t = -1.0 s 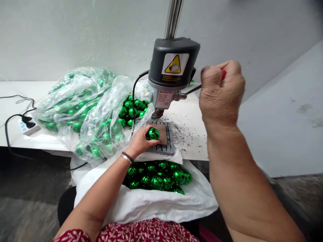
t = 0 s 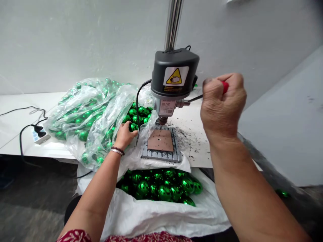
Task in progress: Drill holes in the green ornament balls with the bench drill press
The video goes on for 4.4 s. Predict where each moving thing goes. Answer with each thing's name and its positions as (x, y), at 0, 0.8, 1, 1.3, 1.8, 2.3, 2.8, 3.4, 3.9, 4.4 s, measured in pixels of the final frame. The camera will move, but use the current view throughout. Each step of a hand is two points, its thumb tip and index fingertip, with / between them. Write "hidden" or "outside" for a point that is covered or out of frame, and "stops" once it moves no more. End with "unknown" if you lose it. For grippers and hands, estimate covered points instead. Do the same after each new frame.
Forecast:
drill press lever with red knob: (224, 87) (220, 93) (221, 92) (221, 92) (221, 91) (220, 92) (221, 98) (210, 124) (213, 120) (225, 79)
green ornament ball: (133, 127) (153, 135) (152, 134) (155, 136) (157, 134) (160, 136) (160, 136) (161, 137) (161, 136) hidden
left hand: (136, 131)/(132, 124) (151, 130)/(151, 129) (156, 134)/(152, 127) (159, 134)/(157, 132) (163, 135)/(159, 130) (165, 140)/(161, 133) (165, 140)/(162, 133) (165, 141)/(162, 134) (165, 141)/(162, 136) (144, 151)/(147, 147)
right hand: (207, 81)/(210, 88) (209, 80)/(207, 90) (210, 79)/(208, 91) (210, 80)/(206, 91) (210, 79)/(208, 89) (207, 80)/(207, 89) (208, 89)/(208, 97) (200, 115)/(203, 119) (203, 109)/(204, 112) (208, 75)/(211, 82)

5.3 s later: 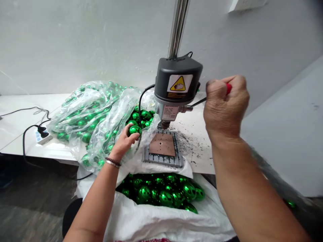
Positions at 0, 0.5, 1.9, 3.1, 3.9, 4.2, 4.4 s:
drill press lever with red knob: (228, 88) (227, 90) (226, 90) (226, 81) (221, 114) (219, 120) (216, 124)
green ornament ball: (135, 131) (153, 144) (156, 139) (159, 139) (162, 140) stops
left hand: (139, 133)/(135, 125) (160, 149)/(155, 137) (160, 143)/(156, 133) (163, 143)/(159, 133) (166, 146)/(162, 134) stops
right hand: (209, 82)/(216, 89) (210, 80)/(213, 91) (217, 78)/(213, 89) (207, 73)/(220, 84) (209, 105)/(213, 111) (208, 112)/(210, 116) (206, 116)/(208, 121)

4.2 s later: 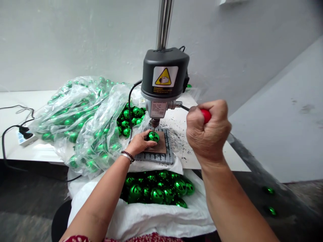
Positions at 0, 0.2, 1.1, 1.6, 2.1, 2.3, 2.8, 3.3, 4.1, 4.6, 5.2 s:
drill press lever with red knob: (205, 116) (202, 120) (212, 75) (213, 77) (214, 77) (212, 77) (211, 76) (211, 75) (211, 96) (211, 105) (204, 119)
green ornament ball: (153, 138) (153, 138) (148, 158) hidden hidden hidden hidden hidden hidden hidden hidden
green ornament ball: hidden hidden hidden hidden hidden (138, 135) (147, 136) (151, 136) stops
left hand: (156, 144)/(154, 131) (156, 144)/(153, 131) (146, 161)/(150, 146) (130, 135)/(130, 127) unknown
right hand: (194, 108)/(196, 112) (192, 112)/(194, 117) (197, 71)/(199, 81) (199, 70)/(200, 80) (197, 70)/(201, 80) (196, 69)/(202, 79) (197, 68)/(204, 78) (194, 69)/(207, 77) (200, 88)/(202, 96) (197, 98)/(200, 102) (193, 112)/(194, 116)

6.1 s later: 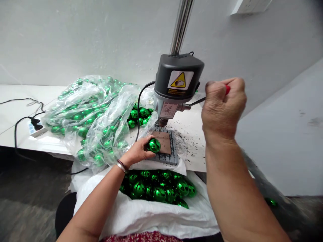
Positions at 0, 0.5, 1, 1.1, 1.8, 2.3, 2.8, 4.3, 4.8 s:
drill press lever with red knob: (227, 89) (225, 95) (225, 95) (226, 95) (222, 95) (225, 96) (224, 95) (217, 117) (210, 128)
green ornament ball: hidden hidden (140, 121) (135, 121) (152, 139) (155, 137) (152, 135) (158, 138) (158, 138)
left hand: (154, 156)/(157, 139) (141, 122)/(142, 117) (145, 125)/(142, 117) (139, 125)/(135, 114) (155, 143)/(152, 133) (157, 142)/(157, 131) (156, 138)/(153, 130) (161, 144)/(159, 132) (160, 144)/(159, 131)
right hand: (209, 82)/(214, 90) (210, 86)/(213, 94) (212, 89)/(213, 95) (212, 88)/(213, 95) (212, 85)/(208, 93) (212, 83)/(217, 95) (210, 82)/(216, 93) (207, 108)/(208, 112) (198, 124)/(200, 124)

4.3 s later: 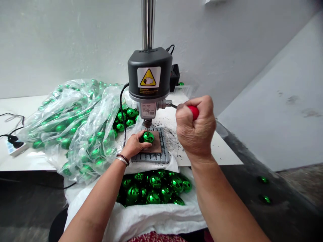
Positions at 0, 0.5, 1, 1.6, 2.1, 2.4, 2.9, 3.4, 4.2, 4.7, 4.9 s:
drill press lever with red knob: (193, 112) (188, 124) (197, 81) (197, 84) (195, 89) (196, 89) (195, 91) stops
green ornament ball: hidden hidden hidden hidden (114, 148) (116, 149) (107, 139) (138, 142) (141, 136) (145, 136) (147, 137)
left hand: (151, 144)/(148, 131) (150, 144)/(148, 131) (148, 147)/(147, 135) (115, 147)/(119, 144) (113, 154)/(116, 144) (116, 156)/(119, 141) (113, 143)/(110, 133) (141, 143)/(140, 134) (144, 138)/(141, 130) (148, 141)/(147, 130) (150, 144)/(148, 131)
right hand: (182, 104)/(184, 109) (177, 121)/(179, 122) (184, 71)/(186, 83) (179, 80)/(187, 86) (180, 82)/(186, 90) (181, 82)/(185, 90) (181, 84)/(185, 90) (183, 81)/(182, 90) stops

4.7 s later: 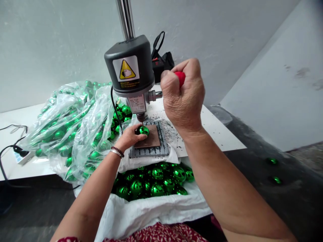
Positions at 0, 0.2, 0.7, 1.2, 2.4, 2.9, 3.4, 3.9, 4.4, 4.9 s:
drill press lever with red knob: (180, 79) (180, 79) (181, 82) (180, 96) (178, 64) (181, 65) (181, 69) (179, 70) (180, 75) (180, 77)
green ornament ball: hidden hidden hidden hidden hidden hidden (113, 126) (132, 133) (140, 132) (145, 133)
left hand: (146, 137)/(144, 126) (148, 140)/(145, 126) (150, 139)/(146, 127) (149, 139)/(146, 126) (148, 143)/(146, 129) (113, 128)/(118, 125) (118, 130)/(114, 123) (134, 131)/(133, 127) (144, 132)/(140, 128) (151, 138)/(145, 127)
right hand: (166, 66)/(168, 79) (165, 67)/(169, 79) (165, 74)/(171, 84) (166, 93)/(172, 97) (163, 63)/(169, 72) (166, 65)/(170, 70) (164, 67)/(170, 74) (164, 64)/(168, 74) (165, 65)/(168, 78) (165, 68)/(168, 78)

